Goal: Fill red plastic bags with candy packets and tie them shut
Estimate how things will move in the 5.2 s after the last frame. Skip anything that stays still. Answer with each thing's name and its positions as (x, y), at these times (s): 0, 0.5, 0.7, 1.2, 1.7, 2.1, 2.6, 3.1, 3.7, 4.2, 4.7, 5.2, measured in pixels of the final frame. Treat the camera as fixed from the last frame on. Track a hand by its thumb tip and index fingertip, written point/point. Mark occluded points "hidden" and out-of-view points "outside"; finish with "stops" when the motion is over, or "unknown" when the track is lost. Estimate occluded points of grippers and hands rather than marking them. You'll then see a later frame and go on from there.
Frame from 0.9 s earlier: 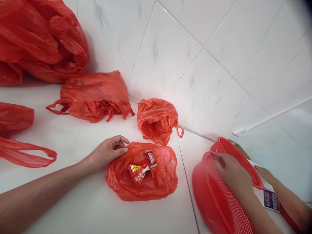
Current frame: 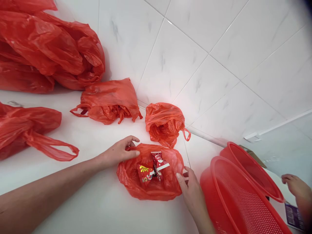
red plastic bag: (151, 173) (189, 168) (187, 168) (159, 155) (159, 156) (206, 179) (192, 190) (174, 171) (154, 168) (155, 175) stops
red and gold candy packets: (153, 168) (178, 166) hidden hidden hidden hidden hidden hidden hidden hidden hidden hidden
left hand: (139, 154)/(140, 144) (149, 119)/(146, 107) (158, 108)/(153, 92) (121, 106)/(125, 94) (142, 146)/(143, 133) (156, 136)/(156, 135) (193, 145)/(187, 142) (151, 139)/(152, 138) (150, 147)/(150, 149) (159, 157)/(157, 160) (155, 149)/(157, 155) (153, 153)/(154, 153)
right hand: (179, 174)/(182, 168) (242, 154)/(239, 154) (230, 155)/(229, 155) (205, 176)/(198, 171) (195, 142)/(190, 144) (290, 167)/(280, 156) (206, 184)/(193, 168) (208, 145)/(197, 150) (158, 159)/(149, 164) (147, 162)/(147, 161) (155, 154)/(153, 156) (158, 156)/(157, 150)

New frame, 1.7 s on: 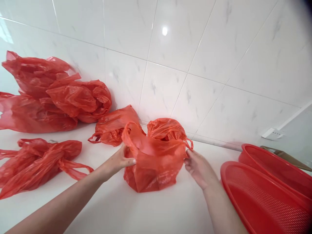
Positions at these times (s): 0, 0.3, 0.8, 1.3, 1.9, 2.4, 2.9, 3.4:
red plastic bag: (155, 164) (179, 170) (174, 183) (165, 173) (154, 176) (156, 183) (154, 183) (157, 185)
left hand: (141, 157)/(144, 147) (149, 146)/(150, 146) (173, 147)/(170, 146) (149, 151)/(151, 150) (152, 159)/(152, 161) (161, 167)/(160, 171) (156, 160)/(160, 165) (155, 164)/(157, 164)
right hand: (190, 147)/(188, 151) (267, 154)/(258, 146) (206, 187)/(195, 174) (196, 148)/(189, 154) (159, 169)/(152, 176) (150, 173)/(151, 173) (158, 165)/(156, 168) (162, 168)/(161, 162)

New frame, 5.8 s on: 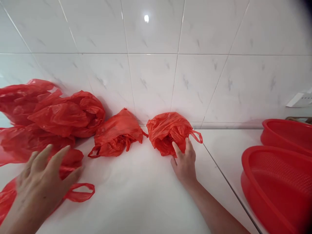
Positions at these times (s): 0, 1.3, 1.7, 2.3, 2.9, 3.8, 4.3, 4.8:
red plastic bag: hidden hidden (165, 190) (169, 179) (164, 177) (190, 193) (188, 197) (175, 205)
left hand: (81, 163)/(71, 147) (174, 136)/(177, 126) (164, 190)/(171, 165) (135, 165)/(138, 165) (179, 215)/(172, 186) (161, 230)/outside (146, 220)/(162, 217) (154, 183)/(164, 170)

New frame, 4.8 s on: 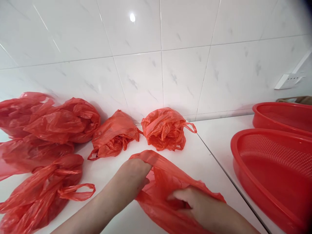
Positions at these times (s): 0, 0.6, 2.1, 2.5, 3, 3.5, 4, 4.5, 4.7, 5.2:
red plastic bag: (168, 192) (176, 188) (177, 175) (179, 174) (173, 174) (173, 178) (173, 177) (170, 180) (170, 179) (167, 177)
right hand: (177, 199)/(170, 202) (191, 160)/(189, 169) (178, 179)/(173, 168) (180, 183)/(173, 169) (184, 169)/(182, 154) (187, 167)/(190, 153) (188, 168)/(184, 162) (172, 192)/(167, 182) (170, 191)/(167, 179) (190, 201)/(181, 189)

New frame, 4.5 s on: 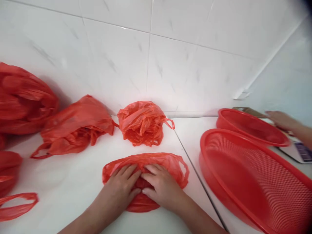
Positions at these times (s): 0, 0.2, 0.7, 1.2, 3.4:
left hand: (138, 187)/(143, 173) (139, 185)/(143, 173) (136, 180)/(139, 167) (135, 180)/(139, 168) (139, 198)/(141, 205)
right hand: (145, 189)/(141, 180) (144, 189)/(142, 177) (162, 197)/(155, 186) outside (207, 162)/(211, 163)

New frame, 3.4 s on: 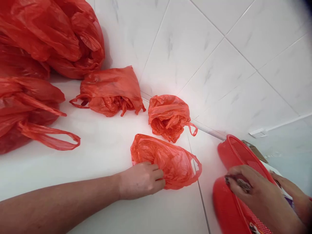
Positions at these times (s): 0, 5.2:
handful of candy packets: (241, 185) (159, 154)
left hand: (158, 179)/(157, 185) (152, 176)/(151, 182)
right hand: (227, 178)/(229, 180) (178, 172)/(176, 165)

